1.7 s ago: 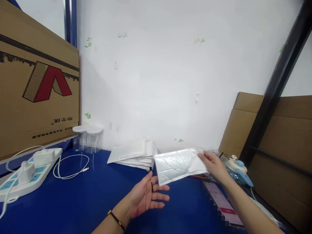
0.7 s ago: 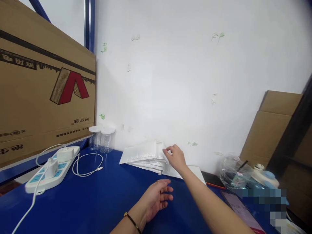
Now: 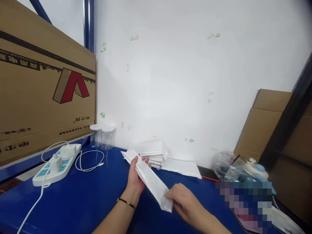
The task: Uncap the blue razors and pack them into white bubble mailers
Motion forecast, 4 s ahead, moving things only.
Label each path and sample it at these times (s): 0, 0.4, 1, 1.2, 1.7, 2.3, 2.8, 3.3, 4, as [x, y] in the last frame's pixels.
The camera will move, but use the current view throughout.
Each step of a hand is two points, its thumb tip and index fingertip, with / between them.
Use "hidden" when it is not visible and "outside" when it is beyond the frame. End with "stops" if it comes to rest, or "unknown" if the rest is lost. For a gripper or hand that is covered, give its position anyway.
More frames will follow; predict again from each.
white bubble mailer: [149, 179] [163, 175] [159, 159] [157, 157] [168, 145] [115, 177] [114, 180] stops
blue razor: hidden hidden hidden hidden hidden [208, 225] [200, 207] [204, 188] [188, 173]
left hand: [139, 157]/[140, 156] [164, 159]/[157, 148] [165, 146]/[158, 134] [165, 146]/[159, 134] [180, 142]/[175, 125] [129, 194]/[141, 168] [181, 218]/[178, 182] [183, 212]/[189, 199] [174, 189]/[168, 180]
right hand: [175, 203]/[165, 201] [182, 212]/[179, 177] [178, 210]/[173, 185] [178, 210]/[172, 186] [178, 210]/[172, 185] [199, 199]/[198, 196] [216, 216]/[209, 211] [220, 200]/[217, 197] [195, 182]/[193, 187]

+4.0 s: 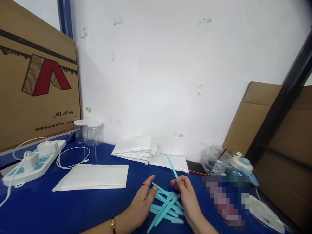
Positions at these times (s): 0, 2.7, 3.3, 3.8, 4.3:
blue razor: [173, 168] [157, 174] [157, 176] [155, 176] [151, 176]
left hand: [156, 185]/[153, 176] [153, 176]/[153, 181] [153, 178]/[156, 178] [151, 176]/[153, 178] [159, 194]/[159, 190]

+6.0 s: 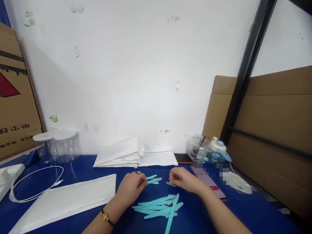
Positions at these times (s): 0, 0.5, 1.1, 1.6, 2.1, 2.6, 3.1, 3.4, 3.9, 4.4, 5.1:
blue razor: [172, 213] [172, 213] [172, 213] [172, 213] [172, 213] [172, 213] [172, 213] [172, 213] [172, 213] [160, 207] hidden
blue razor: hidden hidden [158, 199] [158, 199] [156, 186] [147, 183] hidden hidden hidden hidden hidden
blue razor: hidden hidden hidden [153, 208] [153, 208] [153, 208] [157, 204] [155, 202] [149, 186] hidden hidden
left hand: [146, 184]/[146, 186] [143, 181]/[143, 184] [152, 198]/[151, 199] [144, 186]/[144, 181] [146, 187]/[146, 190] [142, 183]/[143, 186] [152, 204]/[152, 204] [152, 203]/[151, 201] [144, 188]/[144, 188] [156, 194]/[154, 196] [153, 199]/[151, 193]
right hand: [170, 184]/[171, 185] [168, 179]/[167, 181] [172, 198]/[170, 194] [172, 196]/[171, 192] [170, 186]/[170, 190] [169, 182]/[169, 182] [171, 207]/[169, 203] [167, 207]/[165, 200] [173, 186]/[172, 187] [179, 210]/[176, 203] [179, 205]/[177, 200]

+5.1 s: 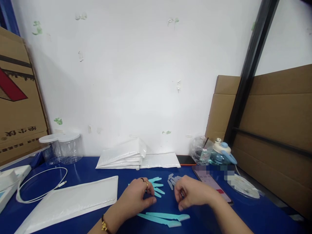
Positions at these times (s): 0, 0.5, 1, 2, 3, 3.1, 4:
blue razor: [167, 216] [160, 202] [150, 190] hidden hidden hidden hidden
blue razor: hidden hidden hidden hidden [156, 205] [156, 206] [153, 212]
clear razor cap: hidden hidden hidden hidden [170, 201] [169, 202] [168, 208]
left hand: [154, 201]/[153, 196] [154, 200]/[155, 204] [144, 185]/[144, 188] [147, 195]/[146, 200] [148, 206]/[148, 209] [148, 205]/[148, 209] [145, 195]/[144, 197]
right hand: [181, 208]/[179, 203] [176, 205]/[173, 205] [179, 184]/[177, 187] [177, 192]/[176, 194] [178, 204]/[174, 203] [177, 204]/[173, 203] [181, 190]/[180, 191]

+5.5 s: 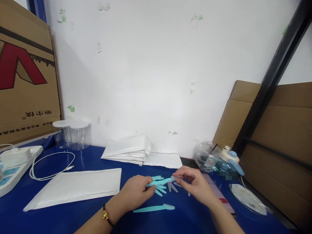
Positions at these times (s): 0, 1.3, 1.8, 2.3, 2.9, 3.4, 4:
blue razor: [160, 183] [158, 214] stops
blue razor: hidden hidden hidden [157, 187] [151, 201] stops
blue razor: hidden hidden hidden hidden hidden [150, 182] [156, 190]
clear razor cap: [175, 178] [170, 224] stops
clear razor cap: hidden hidden [169, 186] [166, 190] [165, 199] stops
clear razor cap: hidden hidden hidden hidden hidden [169, 182] [166, 190]
left hand: [156, 186]/[147, 194] [148, 190]/[148, 190] [151, 182]/[151, 182] [155, 190]/[154, 189] [146, 185]/[147, 182] [146, 183]/[147, 182] [153, 191]/[152, 188]
right hand: [176, 179]/[173, 177] [180, 196]/[178, 195] [173, 189]/[172, 190] [169, 191]/[167, 193] [170, 184]/[171, 187] [173, 186]/[172, 188] [171, 189]/[168, 192]

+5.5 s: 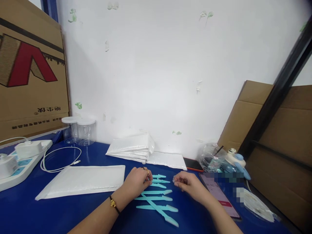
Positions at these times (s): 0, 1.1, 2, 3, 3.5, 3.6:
blue razor: [153, 184] [158, 190] hidden hidden hidden hidden
clear razor cap: hidden hidden hidden [185, 180] [172, 184] [169, 183]
left hand: [150, 182]/[151, 183] [153, 191]/[153, 191] [149, 184]/[149, 185] [148, 179]/[149, 178] [148, 182]/[148, 183] [149, 181]/[149, 183]
right hand: [176, 183]/[174, 184] [171, 191]/[169, 193] [175, 187]/[173, 190] [190, 180]/[187, 182] [176, 184]/[175, 186] [173, 184]/[171, 186]

